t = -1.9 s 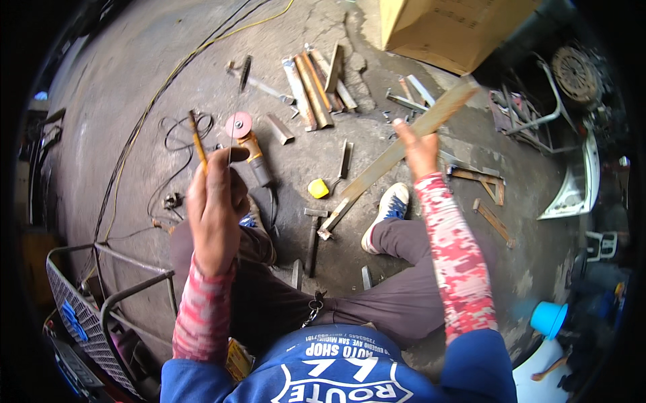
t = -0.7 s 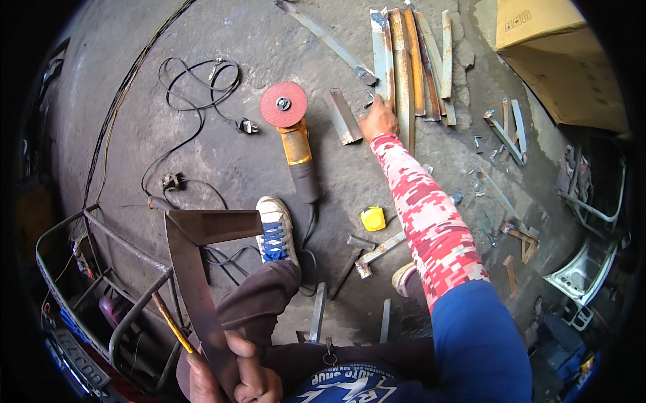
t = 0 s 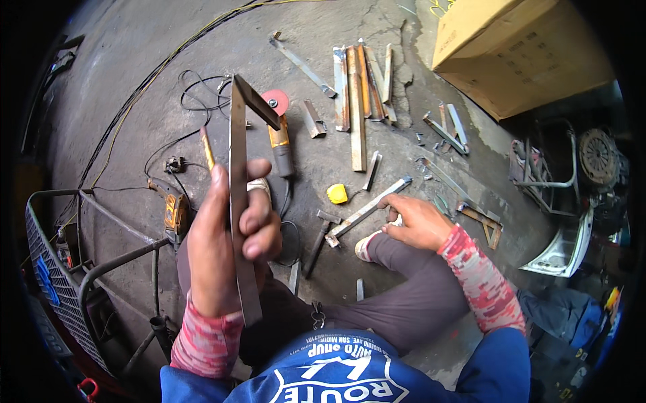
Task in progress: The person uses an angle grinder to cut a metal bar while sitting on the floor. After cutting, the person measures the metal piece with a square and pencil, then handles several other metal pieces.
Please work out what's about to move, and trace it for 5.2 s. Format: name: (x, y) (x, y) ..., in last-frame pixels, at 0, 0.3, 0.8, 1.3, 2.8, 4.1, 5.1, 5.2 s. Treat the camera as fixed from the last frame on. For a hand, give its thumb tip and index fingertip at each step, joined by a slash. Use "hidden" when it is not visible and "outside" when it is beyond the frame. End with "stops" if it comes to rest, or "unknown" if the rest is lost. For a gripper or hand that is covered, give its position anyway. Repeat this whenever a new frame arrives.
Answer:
yellow pencil: (209, 153) (275, 156) (298, 174) (319, 178) (329, 185) (251, 212) (282, 238) (283, 239)
steel try square: (239, 171) (295, 191) (334, 168) (336, 207) (372, 226) (446, 256) (440, 283) (442, 288)
left hand: (212, 165)/(266, 164) (290, 180)/(295, 197) (309, 202)/(309, 198) (332, 209)/(326, 210) (287, 192)/(296, 178) (226, 143)/(253, 144) (270, 148)/(293, 154) (269, 150)/(292, 156)
right hand: (388, 229)/(385, 208) (390, 222)/(396, 196) (353, 220)/(368, 195) (355, 164)/(320, 142) (357, 158)/(351, 163) (501, 201)/(488, 208) (467, 251)/(470, 221) (473, 256)/(475, 227)

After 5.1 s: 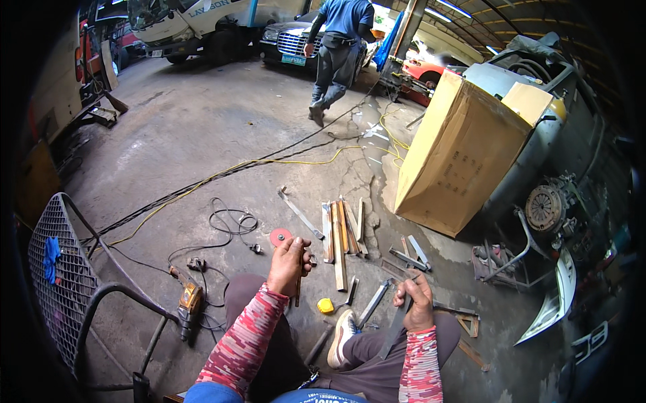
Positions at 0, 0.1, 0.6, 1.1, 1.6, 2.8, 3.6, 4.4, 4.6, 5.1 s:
steel try square: (401, 312) (403, 314) (366, 288) (327, 281) (308, 245) (306, 225) (307, 228) (313, 255) (314, 253) (300, 260)
grey flat bar with end tabs: (300, 214) (300, 214) (300, 214) (300, 214) (300, 214) (298, 208) (317, 226) (411, 274) (428, 271) (446, 233)
left hand: (299, 237)/(308, 243) (298, 237)/(307, 244) (294, 240)/(301, 249) (300, 237)/(308, 253) (303, 228)/(304, 229) (314, 227)/(310, 225) (298, 220)/(297, 224) (312, 237)/(307, 240) (312, 233)/(307, 236) (298, 242)/(291, 242)
right hand: (408, 283)/(407, 270) (412, 284)/(411, 272) (367, 264)/(367, 251) (313, 291)/(307, 266) (375, 262)/(362, 239) (304, 230)/(308, 225) (310, 241)/(312, 246) (392, 288)/(391, 289) (420, 277)/(416, 282) (410, 265)/(413, 263)

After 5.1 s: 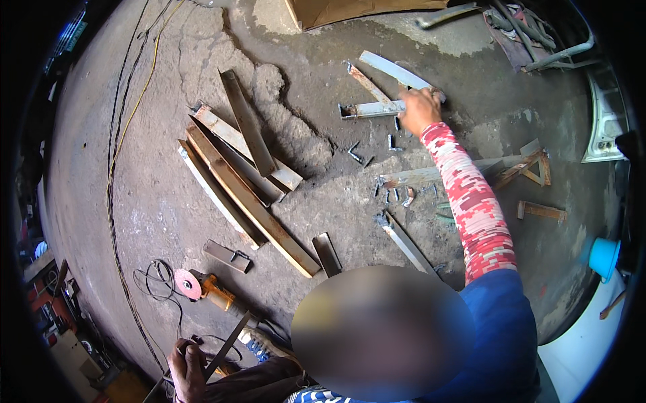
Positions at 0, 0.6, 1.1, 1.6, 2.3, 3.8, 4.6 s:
steel try square: (222, 353) (220, 351) (222, 356) (221, 358) (218, 355) (214, 334) (221, 348)
V-shaped grey and rusty metal piece: (371, 109) (416, 128) hidden hidden hidden hidden hidden
L-shaped grey metal piece with rusty leg: (396, 72) (396, 72) (396, 72) (409, 82) (512, 38) (494, 22) hidden
rusty triangular metal bracket: (525, 167) (525, 167) (525, 167) (525, 167) (525, 167) (518, 187) hidden
left hand: (195, 350)/(192, 338) (191, 347)/(198, 352) (191, 355)/(197, 357) (189, 355)/(196, 360) (185, 347)/(193, 359) (186, 322)/(190, 325) (185, 338)/(192, 351)
right hand: (401, 112)/(404, 102) (434, 152)/(435, 148) (420, 63)/(437, 66) (408, 108)/(413, 112) (498, 38)/(506, 31) (500, 217)/(499, 206) (497, 122)/(491, 108)

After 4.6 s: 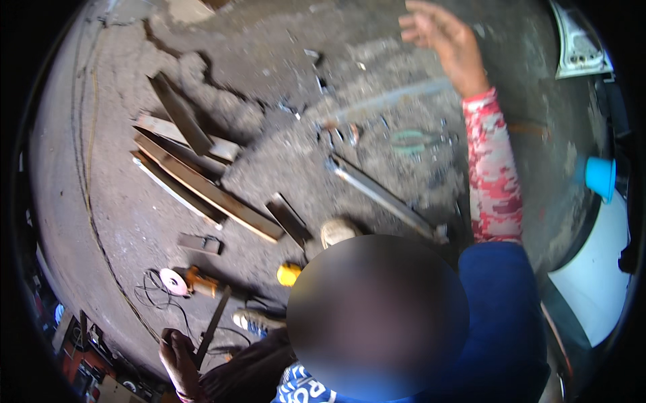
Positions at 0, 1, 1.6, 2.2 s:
steel try square: (209, 334) (200, 327) (201, 327) (197, 322)
grey angle bar with welded end tab: (388, 198) (375, 148) (367, 106) (391, 94)
left hand: (173, 332)/(184, 344) (167, 323)/(176, 335) (167, 320)/(176, 332) (174, 325)/(174, 322)
right hand: (419, 26)/(413, 17) (399, 176)/(407, 151) (383, 109)/(372, 96) (412, 103)/(407, 86)

